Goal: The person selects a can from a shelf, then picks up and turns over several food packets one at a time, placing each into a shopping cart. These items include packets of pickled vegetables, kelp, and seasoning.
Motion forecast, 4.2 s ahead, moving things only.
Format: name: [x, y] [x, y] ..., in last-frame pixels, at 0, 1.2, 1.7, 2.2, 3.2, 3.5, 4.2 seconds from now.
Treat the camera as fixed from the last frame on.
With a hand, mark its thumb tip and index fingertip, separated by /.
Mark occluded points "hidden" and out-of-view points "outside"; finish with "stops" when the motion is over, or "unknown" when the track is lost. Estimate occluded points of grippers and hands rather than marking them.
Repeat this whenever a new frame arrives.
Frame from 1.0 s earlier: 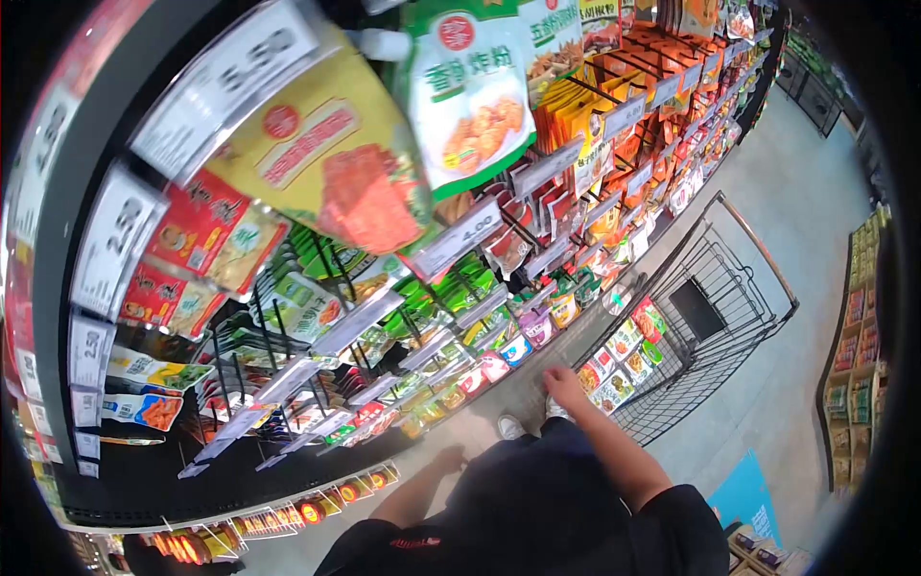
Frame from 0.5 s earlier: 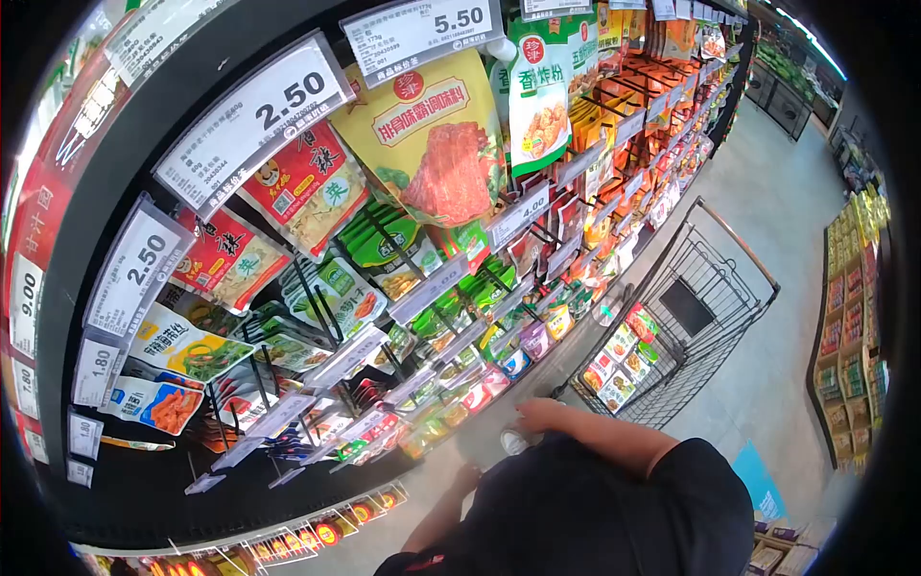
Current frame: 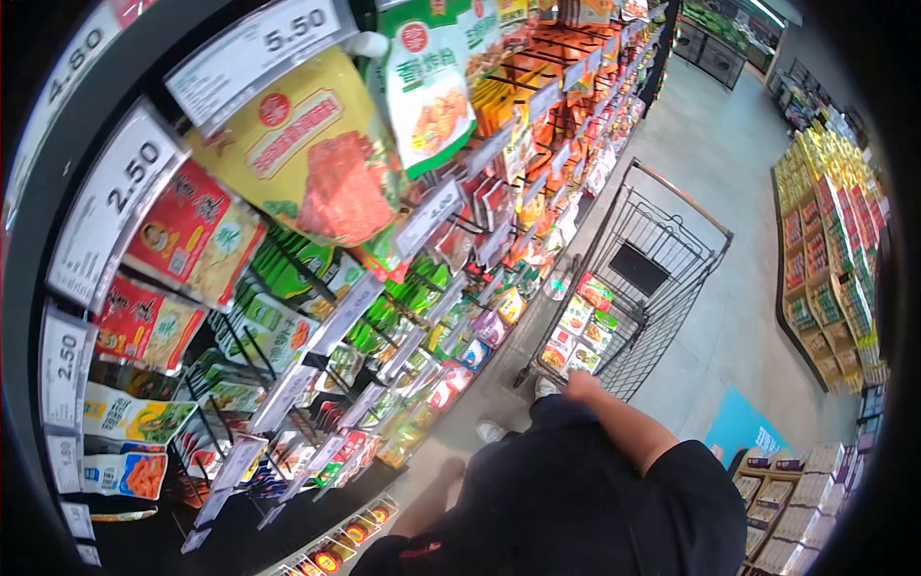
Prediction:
black wire shopping cart: [629, 288] [650, 273] [663, 244] [668, 222] [668, 194] stops
yellow dumpling seasoning packet: hidden [511, 148] [511, 148] [511, 148] [511, 148] [511, 148] [540, 157]
left hand: [463, 469]/[459, 470] [570, 339]/[560, 335] [600, 288]/[591, 283] [607, 269]/[599, 271] [559, 218]/[553, 213] [517, 173]/[494, 164] [543, 170]/[542, 170]
right hand: [559, 388]/[571, 378] [622, 372]/[624, 371] [640, 334]/[641, 335] [652, 312]/[648, 310] [587, 177]/[575, 162] [549, 154]/[543, 129] [567, 147]/[555, 137]

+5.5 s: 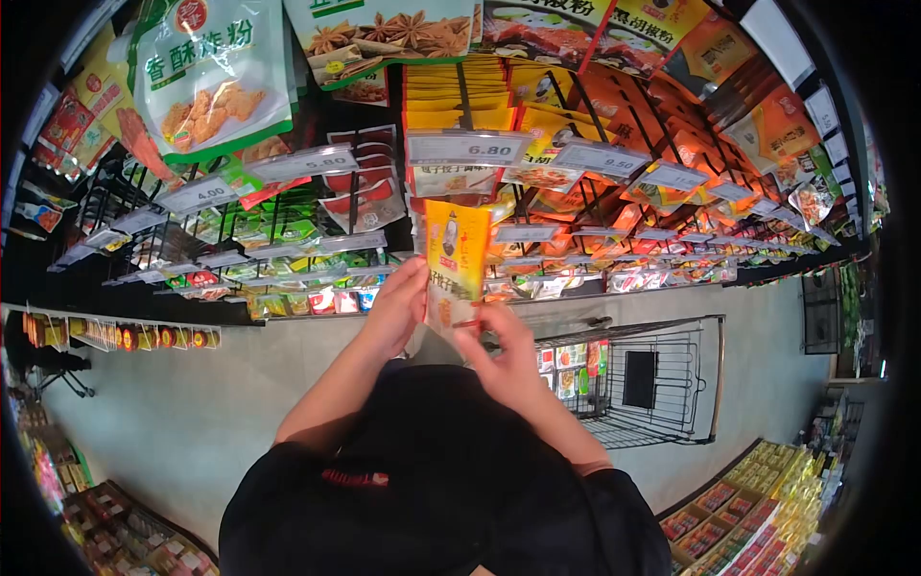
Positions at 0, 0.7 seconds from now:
yellow dumpling seasoning packet: [455, 265] [370, 274]
left hand: [423, 259]/[441, 263] [388, 274]/[399, 300]
right hand: [462, 337]/[466, 316] [466, 326]/[441, 336]

